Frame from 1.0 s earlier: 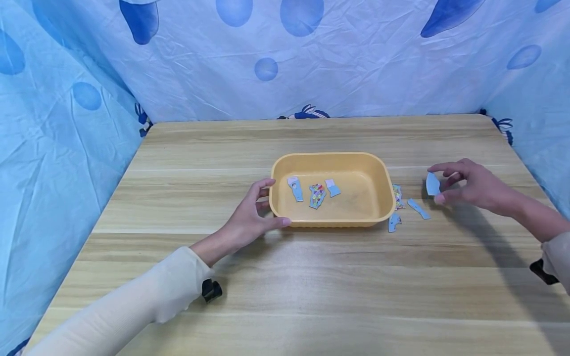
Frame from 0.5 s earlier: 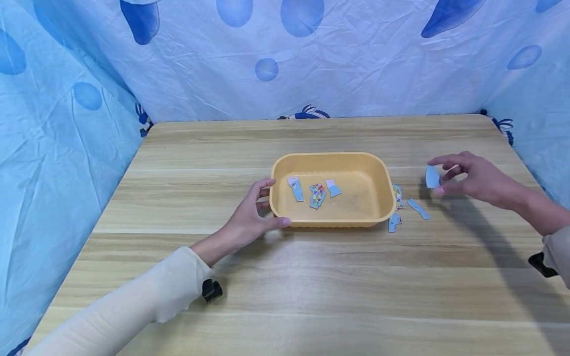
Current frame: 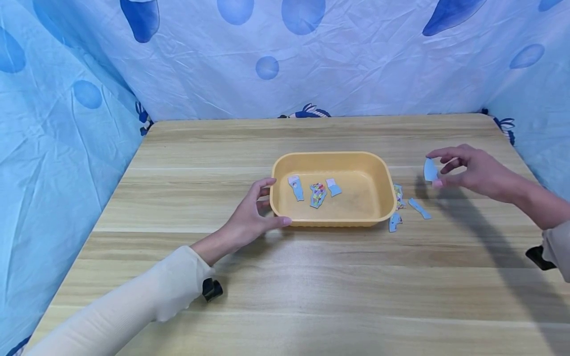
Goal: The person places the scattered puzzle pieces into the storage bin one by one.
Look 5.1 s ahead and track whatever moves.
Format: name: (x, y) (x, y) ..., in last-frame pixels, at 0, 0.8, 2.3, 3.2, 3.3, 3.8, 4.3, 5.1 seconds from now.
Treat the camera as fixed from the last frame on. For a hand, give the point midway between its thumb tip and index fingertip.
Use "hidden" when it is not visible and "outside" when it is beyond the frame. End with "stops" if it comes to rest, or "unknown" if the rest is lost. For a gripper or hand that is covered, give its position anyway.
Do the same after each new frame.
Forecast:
tapered plain blue puzzle piece: (431, 170) (425, 158) (374, 157) (356, 170) (352, 174) (346, 188) stops
right hand: (429, 169) (422, 155) (370, 156) (352, 169) (349, 170) (352, 168) (361, 164) (366, 160)

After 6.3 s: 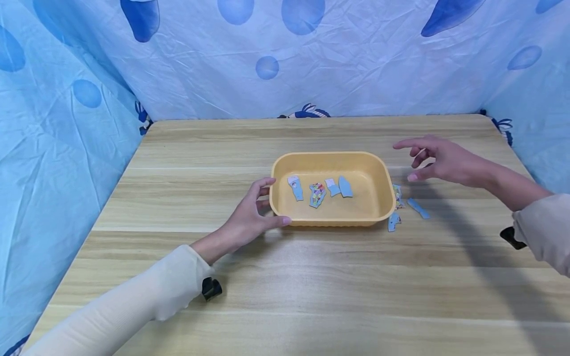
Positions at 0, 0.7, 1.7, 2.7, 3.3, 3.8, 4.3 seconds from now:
right hand: (400, 163) (413, 172) (419, 187) (415, 205) stops

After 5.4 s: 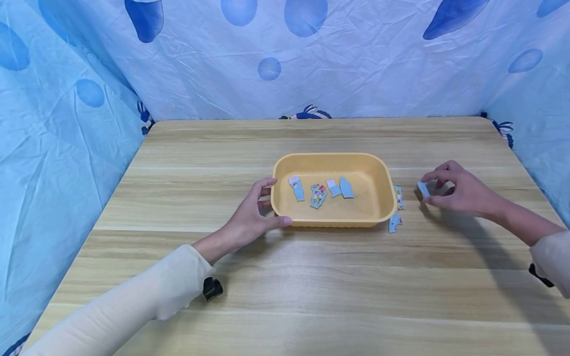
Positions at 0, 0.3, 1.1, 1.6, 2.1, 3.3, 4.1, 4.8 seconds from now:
narrow blue puzzle piece: (424, 190) (425, 182) (411, 164) (394, 157) (371, 164) (358, 188) stops
right hand: (422, 192) (423, 185) (409, 165) (391, 158) (368, 165) (356, 170) (369, 154) (385, 150)

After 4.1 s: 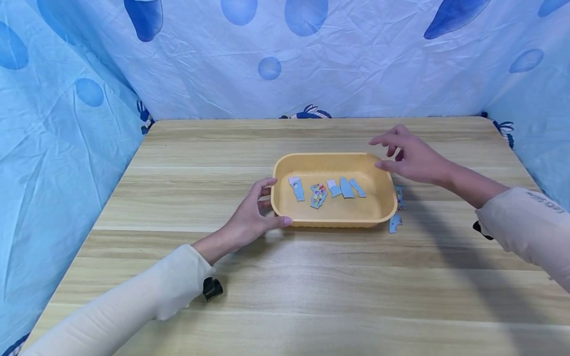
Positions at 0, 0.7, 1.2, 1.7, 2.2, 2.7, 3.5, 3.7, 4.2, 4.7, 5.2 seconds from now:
multicolored patterned puzzle piece: (399, 198) (399, 198) (399, 198) (399, 198) (399, 198) (399, 198) (399, 198) (399, 199) (401, 198) (404, 195) (408, 188)
right hand: (370, 154) (386, 150) (399, 154) (404, 161) (405, 172) (401, 185) (396, 198) (397, 199) (397, 198) (402, 194) (407, 187)

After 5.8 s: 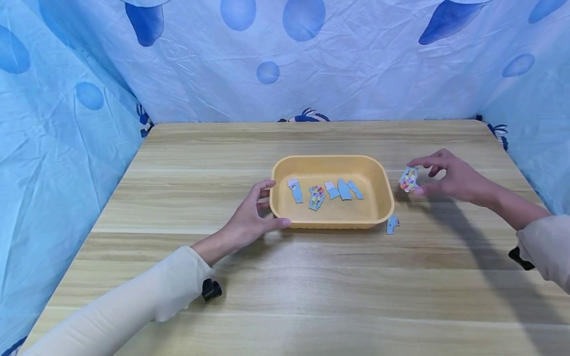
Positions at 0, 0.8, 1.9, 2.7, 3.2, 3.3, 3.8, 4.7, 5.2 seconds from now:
multicolored patterned puzzle piece: (409, 180) (395, 166) (356, 174) (341, 189) (338, 209) (344, 210) stops
right hand: (408, 179) (396, 164) (355, 172) (338, 186) (336, 194) (336, 193) (337, 189) (351, 180) (364, 172)

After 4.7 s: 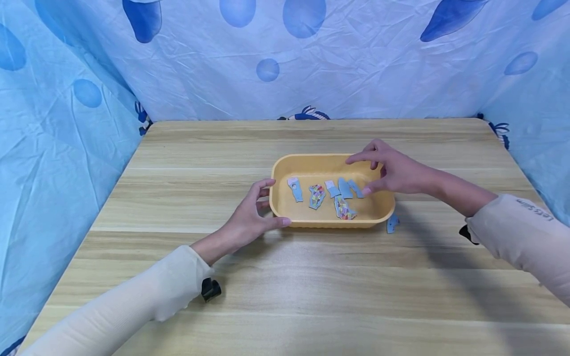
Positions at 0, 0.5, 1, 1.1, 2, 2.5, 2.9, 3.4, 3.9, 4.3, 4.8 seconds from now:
right hand: (352, 178) (364, 171) (383, 165) (385, 165) (397, 180) (394, 196) (392, 208) (387, 222) (388, 226) stops

